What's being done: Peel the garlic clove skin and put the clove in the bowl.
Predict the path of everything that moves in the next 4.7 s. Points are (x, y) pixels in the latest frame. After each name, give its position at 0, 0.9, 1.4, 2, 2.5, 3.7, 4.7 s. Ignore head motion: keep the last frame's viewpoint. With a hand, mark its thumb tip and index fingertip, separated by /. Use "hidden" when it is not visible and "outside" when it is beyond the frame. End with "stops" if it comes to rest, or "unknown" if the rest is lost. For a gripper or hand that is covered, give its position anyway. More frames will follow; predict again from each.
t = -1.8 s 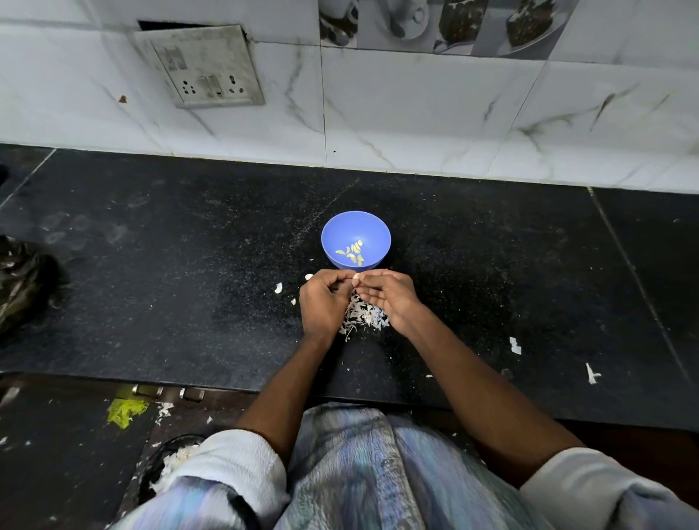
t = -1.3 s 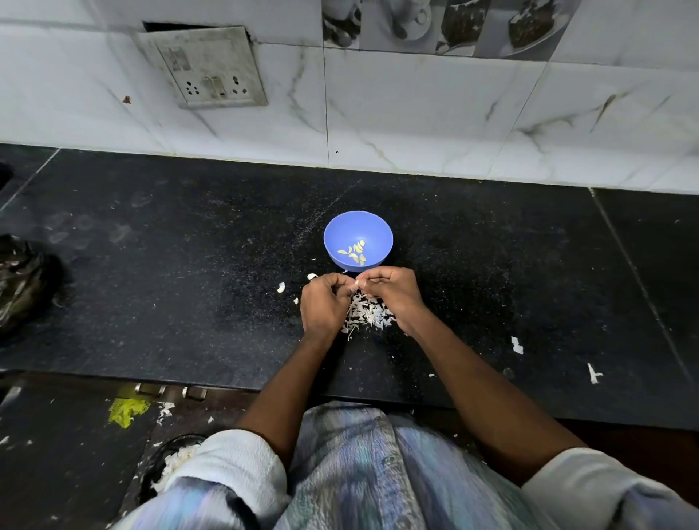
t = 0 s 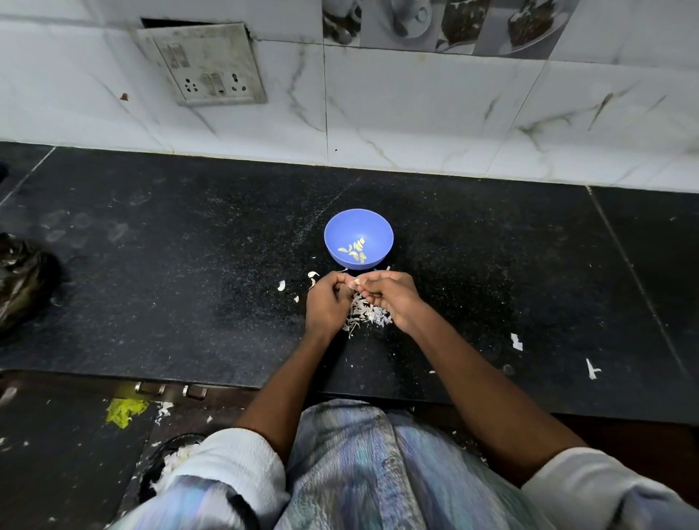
curved garlic clove: (312, 275) (312, 275) (312, 275) (312, 275) (312, 275) (309, 275) (339, 290)
left hand: (348, 284)/(353, 285) (353, 288)/(354, 282) (352, 291)/(354, 288) (358, 292)/(361, 286) (348, 280)/(348, 302) (288, 282)/(299, 268) (334, 289)/(335, 288)
right hand: (363, 287)/(359, 283) (370, 292)/(361, 281) (368, 296)/(358, 283) (367, 295)/(364, 285) (363, 271)/(366, 292) (321, 280)/(309, 273) (343, 298)/(341, 293)

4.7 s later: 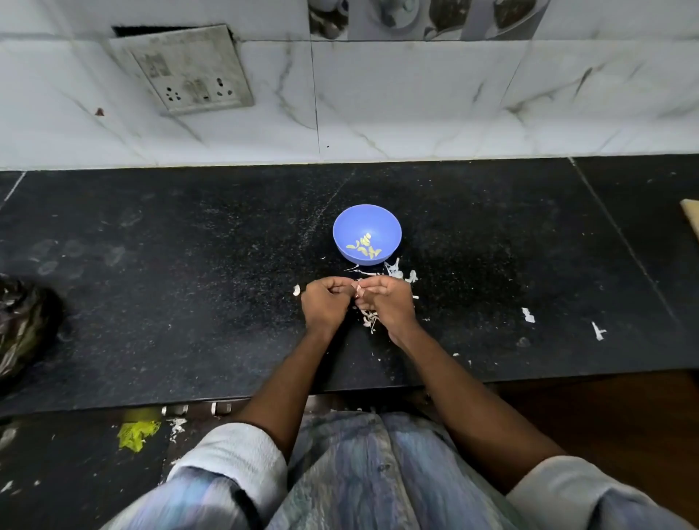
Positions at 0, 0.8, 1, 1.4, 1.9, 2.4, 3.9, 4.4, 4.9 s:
curved garlic clove: (358, 288) (377, 268) (378, 269) (374, 281) (374, 273) stops
left hand: (352, 288)/(352, 287) (368, 270)/(371, 268) (368, 270)/(372, 267) (369, 286)/(374, 283) (366, 274)/(367, 278) (363, 281)/(368, 276) (370, 281)/(360, 295) (369, 275)/(370, 282) (355, 283)/(364, 278)
right hand: (362, 295)/(359, 290) (376, 273)/(377, 269) (378, 274)/(378, 270) (373, 292)/(371, 288) (377, 281)/(373, 276) (376, 278)/(375, 270) (379, 283)/(372, 277) (378, 280)/(375, 269) (386, 281)/(379, 274)

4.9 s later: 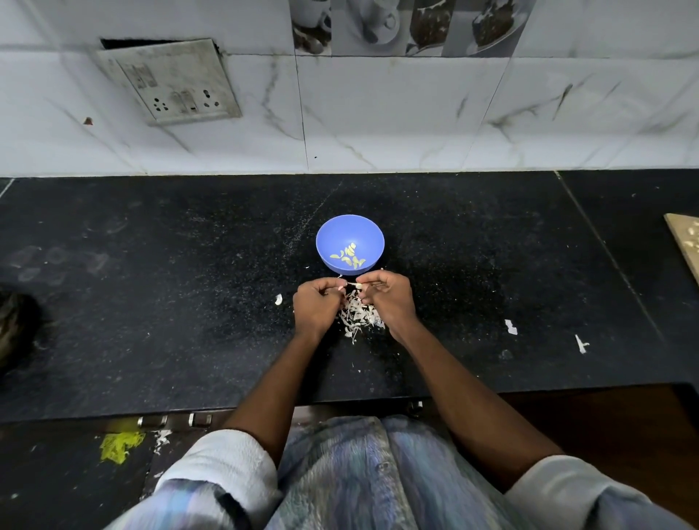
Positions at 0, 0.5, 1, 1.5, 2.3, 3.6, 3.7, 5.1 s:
left hand: (336, 293)/(345, 288) (353, 286)/(355, 285) (356, 286)/(358, 288) (356, 288)/(357, 287) (350, 286)/(361, 288) (346, 285)/(352, 288) (346, 286)/(352, 289) (354, 293)/(355, 295)

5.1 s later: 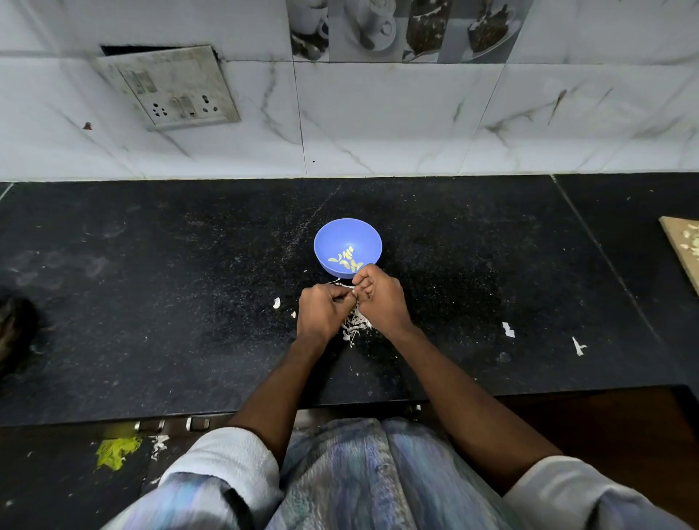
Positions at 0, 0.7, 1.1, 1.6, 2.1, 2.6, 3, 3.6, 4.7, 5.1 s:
left hand: (352, 296)/(353, 298) (343, 286)/(350, 292) (351, 292)/(349, 289) (345, 296)/(347, 282) (331, 300)/(339, 280) (337, 300)/(350, 289) (325, 285)/(332, 289) (349, 292)/(352, 291) stops

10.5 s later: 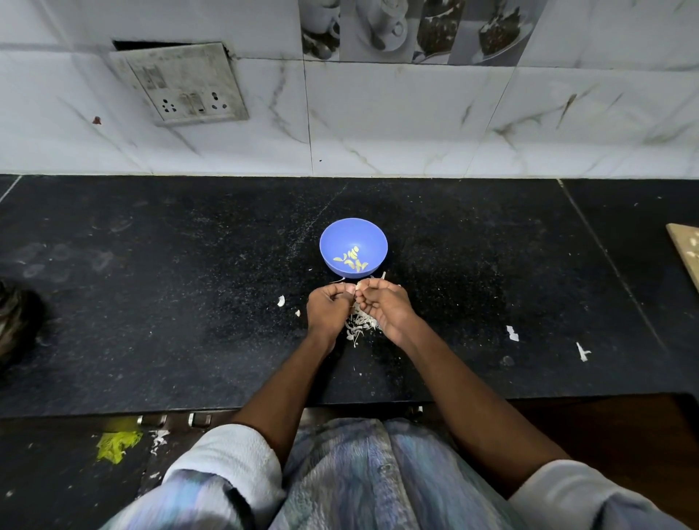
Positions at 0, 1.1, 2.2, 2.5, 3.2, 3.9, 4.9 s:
right hand: (361, 295)/(357, 289) (361, 303)/(357, 294) (357, 297)/(360, 293) (358, 297)/(358, 294) (357, 288)/(353, 300) (364, 291)/(362, 289) (355, 277)/(362, 284)

